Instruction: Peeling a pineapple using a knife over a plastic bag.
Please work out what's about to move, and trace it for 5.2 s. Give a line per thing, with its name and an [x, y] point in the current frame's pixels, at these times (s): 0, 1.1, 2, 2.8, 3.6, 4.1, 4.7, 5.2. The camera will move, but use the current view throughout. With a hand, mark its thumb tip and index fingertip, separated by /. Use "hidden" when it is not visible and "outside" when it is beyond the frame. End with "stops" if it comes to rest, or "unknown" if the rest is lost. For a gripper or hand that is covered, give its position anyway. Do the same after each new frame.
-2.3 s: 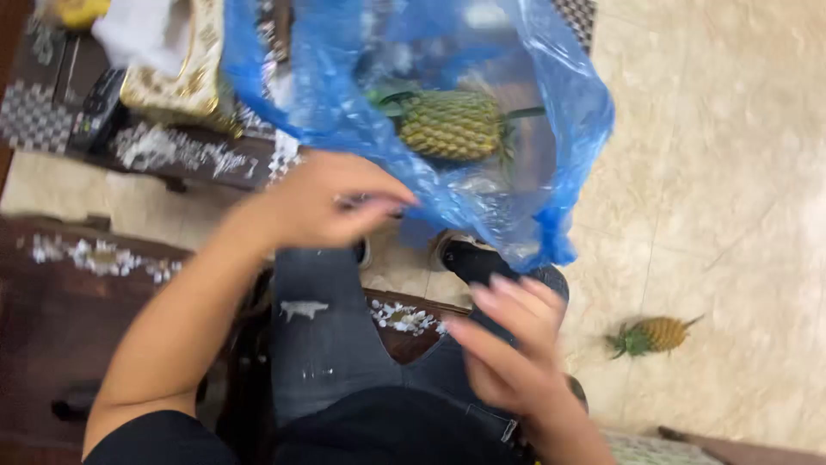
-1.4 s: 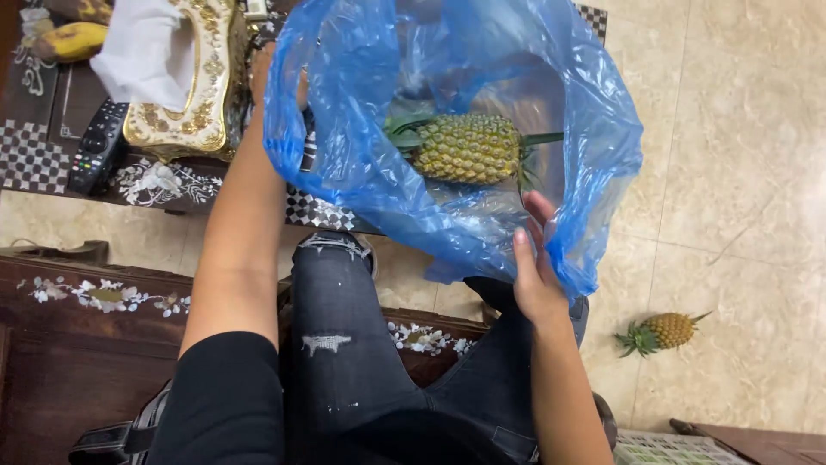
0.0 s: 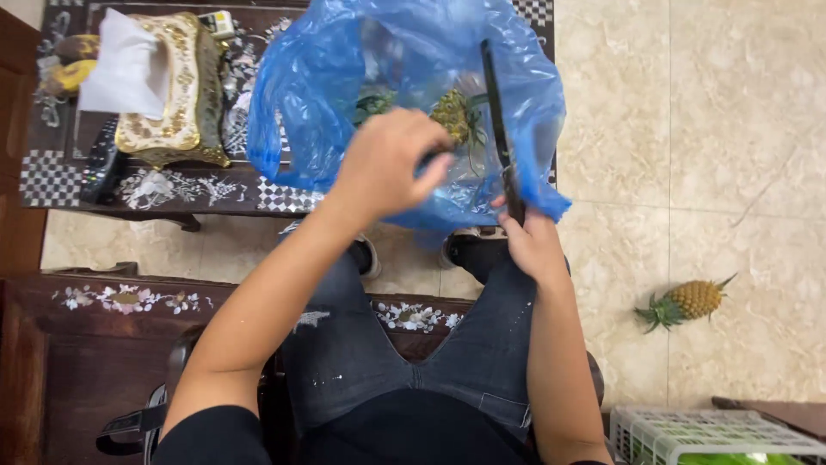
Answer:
pineapple: [432, 119] [429, 124] [430, 124] [427, 122] [427, 116] [430, 119] [416, 103] [392, 88]
knife with wooden handle: [501, 129] [559, 112] [477, 137] [474, 147] [472, 135] [473, 152] [485, 136] [459, 158]
left hand: [445, 166]/[442, 145] [449, 142]/[454, 78] [431, 163]/[437, 79] [431, 159]/[436, 76] [431, 158]/[436, 74] [429, 155]/[432, 80] [422, 153]/[395, 62] [418, 135]/[347, 57]
right hand: [503, 212]/[503, 194] [511, 180]/[529, 173] [474, 199]/[486, 195] [472, 198]/[486, 191] [475, 194]/[489, 183] [475, 195]/[485, 181] [493, 176]/[515, 158] [466, 169]/[449, 179]

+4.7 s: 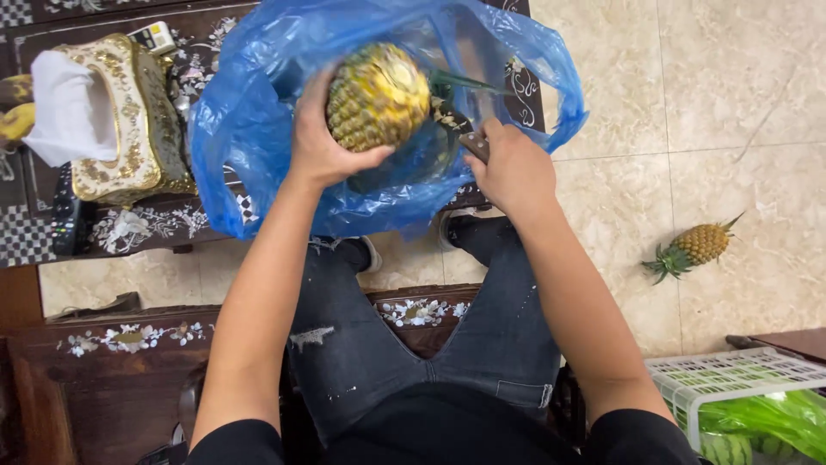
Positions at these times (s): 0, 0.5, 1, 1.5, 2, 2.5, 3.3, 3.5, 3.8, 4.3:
blue plastic bag: [385, 116] [385, 116] [385, 116] [385, 116] [385, 116] [339, 118] [353, 119] [357, 126] [350, 118] [350, 118]
pineapple: [377, 98] [347, 90] [350, 108] [348, 98] [366, 107] [369, 103] [354, 104] [353, 104] [367, 108] [348, 107]
knife with wooden handle: [452, 120] [431, 147] [428, 94] [437, 147] [436, 128] [416, 140] [446, 136] [468, 122] [432, 77] [396, 87]
left hand: [389, 148]/[346, 61] [381, 132]/[295, 64] [388, 144]/[304, 74] [384, 135]/[308, 61] [392, 143]/[324, 54] [397, 150]/[338, 55] [385, 144]/[315, 63] [385, 142]/[312, 63] [392, 149]/[326, 65] [382, 148]/[307, 69]
right hand: [467, 160]/[486, 138] [440, 157]/[426, 170] [443, 164]/[448, 156] [440, 189]/[452, 181] [452, 202]/[465, 198] [445, 218]/[450, 194] [463, 181]/[472, 168] [480, 190]/[488, 176] [430, 141]/[439, 116] [420, 166]/[426, 161]

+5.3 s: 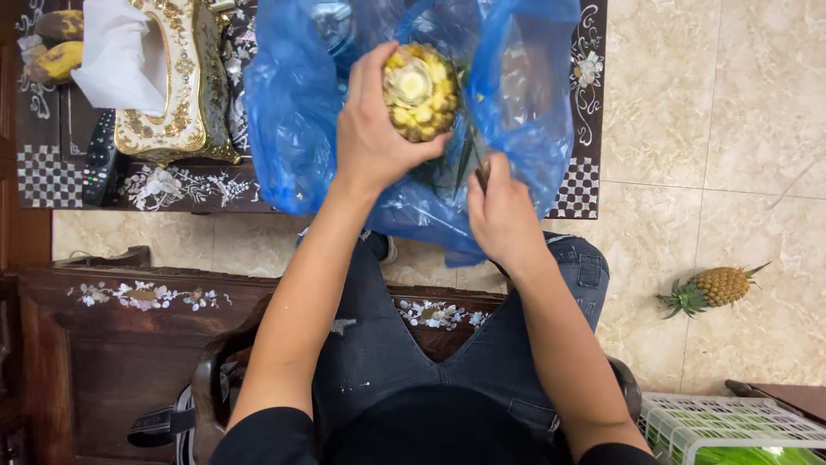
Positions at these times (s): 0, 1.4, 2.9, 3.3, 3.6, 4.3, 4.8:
knife with wooden handle: [472, 129] [456, 95] [454, 104] [450, 107] [437, 116] [442, 112] [461, 129]
left hand: [448, 137]/[398, 46] [440, 139]/[392, 50] [436, 152]/[403, 64] [436, 145]/[395, 54] [432, 141]/[385, 52] [427, 136]/[378, 52] [429, 142]/[385, 51]
right hand: [472, 177]/[484, 167] [464, 157]/[472, 146] [465, 177]/[474, 177] [461, 178]/[471, 176] [457, 191]/[467, 184] [455, 167]/[462, 162] [468, 178]/[474, 177]

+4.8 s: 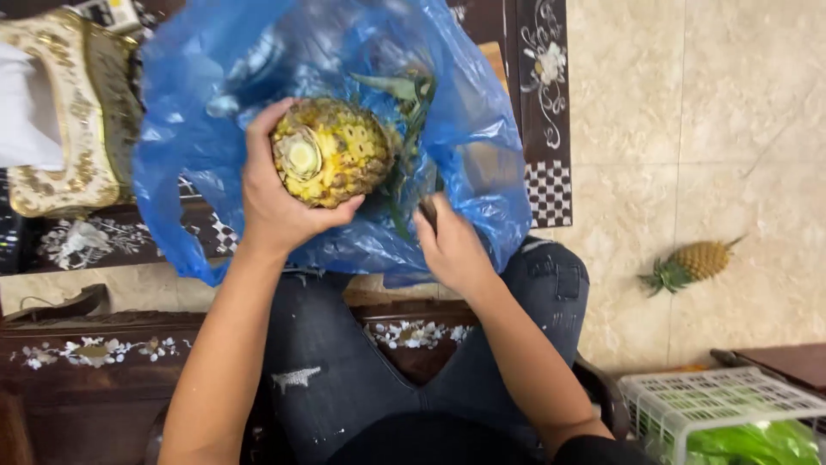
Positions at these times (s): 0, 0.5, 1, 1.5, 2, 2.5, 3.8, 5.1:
pineapple: [330, 152] [341, 150] [349, 140] [343, 141] [339, 142] [332, 142] [336, 165] [346, 155]
knife with wooden handle: [404, 161] [391, 150] [402, 142] [402, 152] [391, 140] [388, 139] [396, 156] [390, 148]
left hand: [361, 195]/[289, 105] [373, 192]/[305, 100] [377, 184]/[308, 98] [371, 179]/[302, 93] [364, 183]/[297, 101] [358, 181]/[286, 99] [349, 224]/[311, 108] [372, 196]/[307, 105]
right hand: [417, 217]/[425, 212] [416, 231]/[425, 221] [414, 199]/[421, 186] [413, 207]/[420, 196] [407, 203]/[419, 184] [411, 207]/[419, 184] [423, 233]/[440, 237] [437, 220]/[453, 210]

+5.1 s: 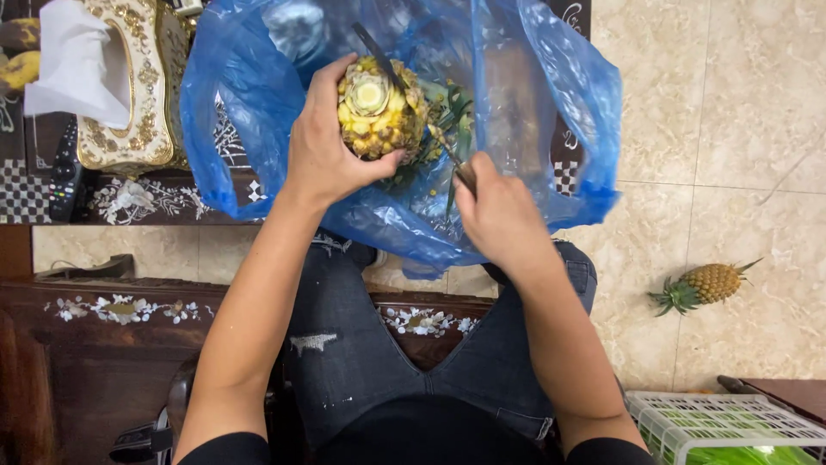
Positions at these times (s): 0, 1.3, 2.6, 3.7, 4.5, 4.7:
pineapple: [381, 110] [378, 121] [369, 117] [378, 124] [365, 128] [372, 127]
knife with wooden handle: [419, 110] [407, 101] [439, 137] [440, 154] [398, 145] [405, 147]
left hand: [399, 152]/[351, 58] [394, 165]/[360, 67] [377, 166]/[338, 72] [402, 161]/[351, 81] [374, 176]/[341, 80] [387, 173]/[352, 80]
right hand: [458, 181]/[472, 174] [437, 163]/[451, 156] [444, 164]/[453, 166] [439, 176]/[451, 172] [423, 197]/[433, 195] [423, 194]/[434, 190]

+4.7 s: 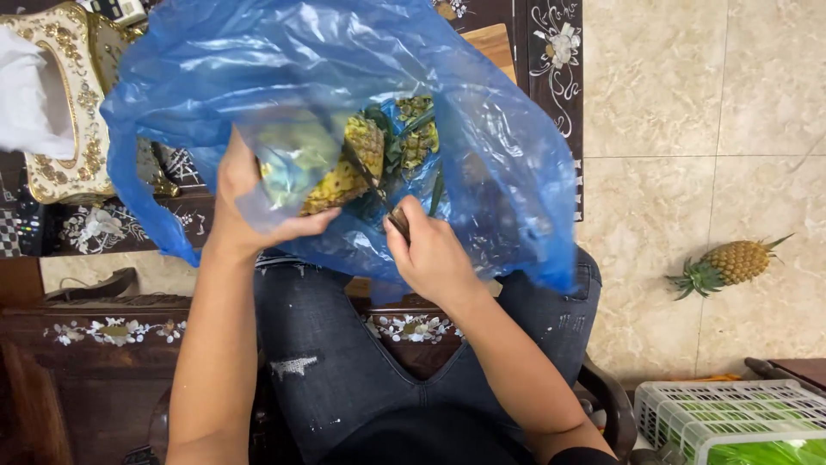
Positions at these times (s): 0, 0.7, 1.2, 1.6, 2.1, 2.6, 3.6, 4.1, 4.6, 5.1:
pineapple: [316, 163] [312, 160] [322, 163] [328, 165] [319, 167] [324, 179] [339, 207] [341, 201] [346, 196] [341, 186]
knife with wooden handle: [364, 174] [385, 159] [389, 153] [396, 155] [411, 151] [416, 184] [429, 200] [401, 210] [405, 216] [409, 211]
left hand: [340, 209]/[285, 115] [339, 203]/[281, 115] [340, 215]/[293, 123] [340, 216]/[299, 119] [300, 231]/[308, 111] [350, 227]/[282, 115] [368, 245]/[294, 108] [374, 241]/[266, 137] [382, 228]/[301, 159] [372, 211]/[300, 145]
right hand: [387, 224]/[400, 218] [402, 203]/[413, 187] [404, 190]/[416, 186] [410, 186]/[416, 179] [433, 211]/[452, 214] [435, 250]/[453, 247] [430, 235]/[433, 248] [420, 269]/[439, 269] [420, 257]/[437, 248] [423, 250]/[438, 231]

